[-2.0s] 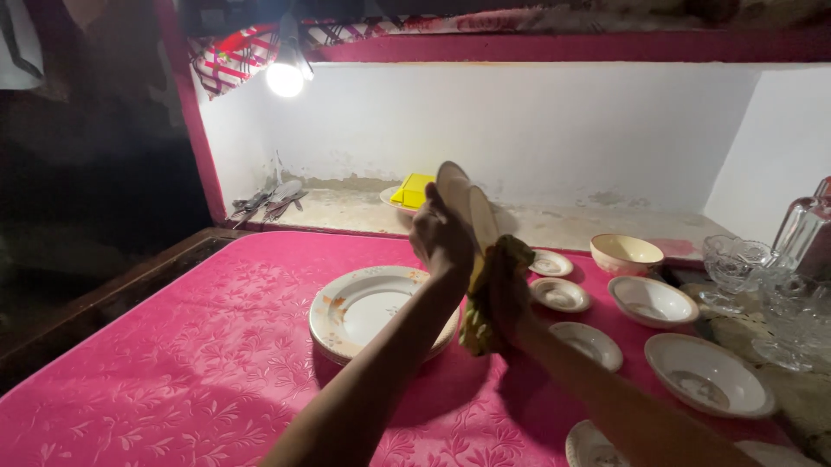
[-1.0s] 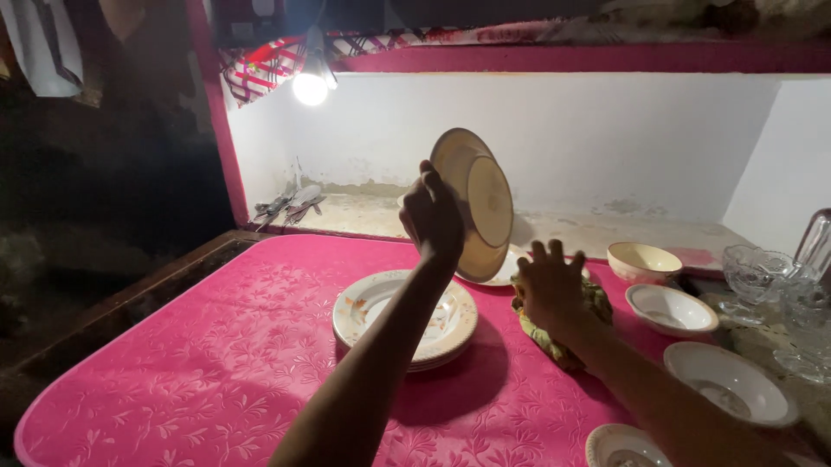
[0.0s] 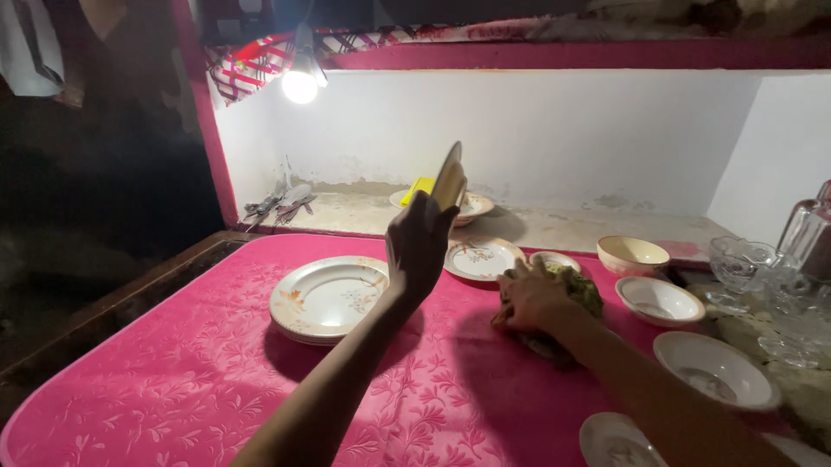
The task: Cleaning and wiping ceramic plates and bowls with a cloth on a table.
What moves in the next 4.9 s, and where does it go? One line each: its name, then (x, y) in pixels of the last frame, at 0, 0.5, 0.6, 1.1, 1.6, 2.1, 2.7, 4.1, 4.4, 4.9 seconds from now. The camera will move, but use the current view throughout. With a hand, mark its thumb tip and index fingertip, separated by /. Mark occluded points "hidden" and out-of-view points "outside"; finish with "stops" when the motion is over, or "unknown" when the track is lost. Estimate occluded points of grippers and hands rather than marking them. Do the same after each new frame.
green cloth: (561, 311) (598, 282) (590, 289) (589, 320) (587, 322) (576, 310) (570, 288) (485, 201) (504, 202) (474, 200)
floral ceramic plate: (441, 201) (506, 307) (507, 315) (501, 326) stops
floral ceramic plate: (338, 296) (338, 296) (338, 296) (338, 296) (338, 296) (338, 296) (356, 297) (475, 230) (467, 240) (507, 241)
left hand: (455, 207)/(430, 215) (519, 337)/(515, 324) (519, 344)/(515, 337) (532, 389)/(500, 356) (512, 337)/(486, 322) (481, 330)/(463, 310) (425, 319)/(399, 307) (457, 201)/(456, 207) (430, 198)/(434, 206) (421, 203)/(437, 213)
right hand: (505, 330)/(499, 281) (618, 269)/(610, 250) (606, 271)/(598, 260) (600, 327)/(577, 295) (601, 317)/(582, 286) (578, 304)/(572, 275) (567, 282)/(574, 259) (492, 234)/(487, 200) (475, 234)/(481, 196) (446, 243)/(446, 199)

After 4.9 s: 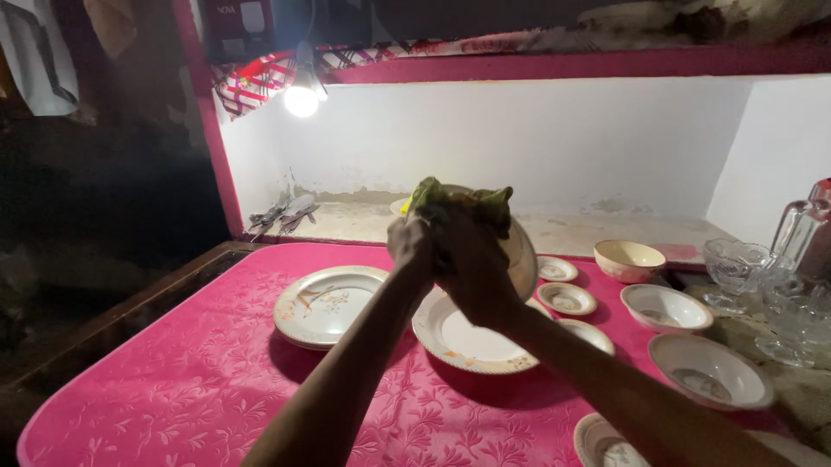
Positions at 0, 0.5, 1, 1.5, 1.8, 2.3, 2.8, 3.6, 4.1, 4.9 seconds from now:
green cloth: (461, 214) (492, 265) (489, 209) (493, 262) (467, 267) (517, 233) (512, 200) (490, 196) (534, 240) (526, 250)
floral ceramic plate: (493, 253) (451, 231) (479, 215) (486, 255) (476, 242) (474, 235) (501, 279) (519, 240) (516, 258) (494, 266)
left hand: (411, 216)/(427, 226) (397, 206)/(417, 210) (443, 185)/(469, 191) (447, 189)/(469, 219) (425, 190)/(446, 222) (456, 203)/(417, 212) (486, 218)/(475, 222) (457, 194)/(477, 207) (470, 197)/(480, 197) (431, 204)/(439, 205)
right hand: (435, 255)/(433, 213) (507, 254)/(506, 230) (471, 246)/(470, 193) (517, 233)/(525, 201) (471, 290)/(460, 236) (534, 252)/(525, 228) (527, 232)/(517, 187) (472, 250)/(469, 223) (503, 262)/(511, 222) (518, 251)/(526, 230)

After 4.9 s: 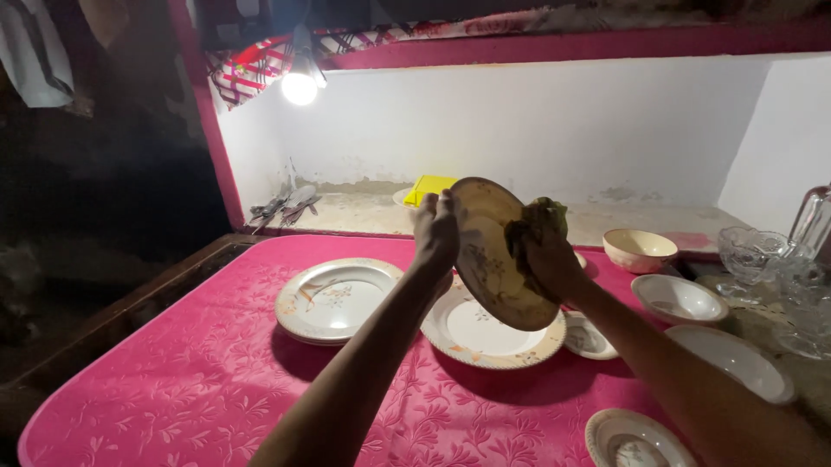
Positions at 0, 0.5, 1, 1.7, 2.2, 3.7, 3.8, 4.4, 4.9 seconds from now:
green cloth: (535, 236) (497, 288) (620, 359) (652, 461) (611, 413) (551, 325) (570, 320) (624, 303) (516, 279)
floral ceramic plate: (504, 254) (464, 248) (472, 330) (492, 413) (503, 431) stops
floral ceramic plate: (339, 298) (339, 298) (339, 298) (339, 298) (339, 298) (475, 242) (487, 237) (528, 243) (549, 261)
left hand: (437, 189)/(445, 190) (398, 208)/(409, 214) (378, 283)/(397, 298) (401, 381)/(395, 385) (410, 339)/(389, 338) (478, 292)/(486, 280) (498, 293)/(508, 278) (455, 234)/(483, 242) (488, 249)/(485, 237)
right hand: (526, 237)/(535, 216) (488, 300)/(464, 286) (595, 287)/(603, 310) (569, 422)/(597, 402) (543, 347)/(559, 336) (540, 249)/(532, 265) (567, 254)/(561, 261) (616, 250)/(607, 251) (505, 274)/(497, 236)

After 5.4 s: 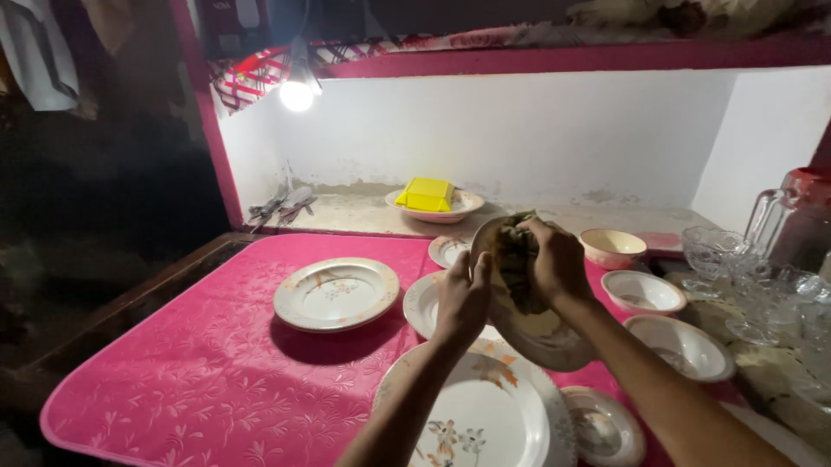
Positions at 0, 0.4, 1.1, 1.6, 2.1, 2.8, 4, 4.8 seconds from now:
green cloth: (519, 263) (494, 296) (480, 283) (481, 280) (464, 273) (533, 291) (542, 275) (553, 307)
floral ceramic plate: (532, 296) (479, 248) (517, 263) (467, 250) (515, 292) (496, 304) (523, 309) (492, 268)
left hand: (484, 264)/(485, 261) (410, 232)/(428, 240) (433, 227)/(452, 233) (397, 223)/(410, 243) (442, 233)/(449, 267) (427, 234)/(447, 263) (455, 232)/(463, 250) (430, 233)/(456, 260)
right hand: (527, 239)/(522, 225) (508, 307)/(469, 293) (460, 269)/(437, 242) (478, 303)/(472, 269) (468, 252)/(457, 226) (514, 285)/(512, 246) (509, 256)/(515, 212) (542, 271)/(539, 253)

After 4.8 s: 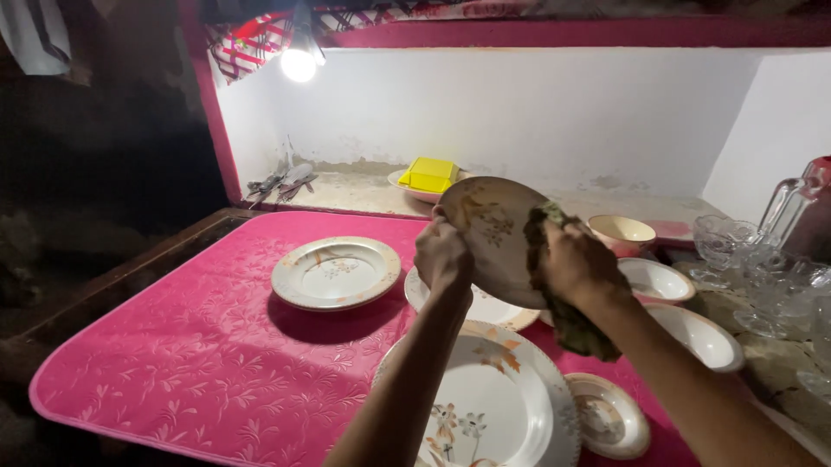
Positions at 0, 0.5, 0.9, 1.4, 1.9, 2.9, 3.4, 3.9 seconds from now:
green cloth: (561, 283) (525, 252) (551, 258) (514, 195) (541, 218) (513, 188) (544, 234) (480, 238)
floral ceramic plate: (501, 241) (472, 229) (483, 246) (473, 221) (489, 233) (512, 255) (481, 241) (485, 220)
left hand: (439, 206)/(464, 235) (425, 201)/(427, 226) (453, 199)/(435, 225) (426, 185)/(426, 221) (419, 193)/(444, 234) (461, 176)/(471, 201) (405, 212)/(440, 236) (393, 214)/(434, 219)
right hand: (552, 247)/(549, 229) (511, 232)/(510, 220) (523, 213)/(526, 193) (497, 224)/(497, 184) (509, 204)/(524, 160) (484, 223)/(478, 169) (510, 221)/(528, 192) (456, 307)/(440, 256)

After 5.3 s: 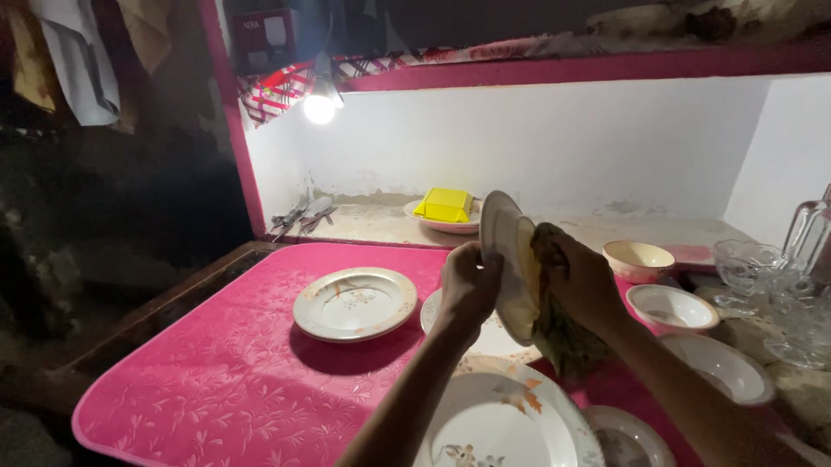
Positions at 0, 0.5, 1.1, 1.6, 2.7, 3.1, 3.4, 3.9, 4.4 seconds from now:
green cloth: (561, 311) (569, 337) (526, 286) (508, 281) (502, 287) (495, 304) (495, 307) (495, 309) (504, 309)
floral ceramic plate: (510, 267) (446, 219) (418, 224) (405, 244) (404, 256) stops
floral ceramic plate: (355, 304) (355, 304) (355, 304) (355, 304) (349, 298) (349, 301) (337, 308) (321, 317) (304, 309)
left hand: (502, 254)/(507, 261) (425, 227)/(436, 223) (411, 252)/(423, 242) (400, 275)/(407, 263) (423, 305)/(400, 300) (404, 332)/(386, 313) (384, 340)/(370, 315) (354, 355)/(341, 338) (353, 327)/(333, 319)
right hand: (546, 262)/(544, 235) (509, 298)/(529, 293) (479, 256)/(472, 235) (461, 259)/(456, 251) (453, 282)/(455, 267) (450, 291)/(449, 276) (450, 301)/(447, 285) (440, 304)/(443, 294) (449, 290)/(458, 281)

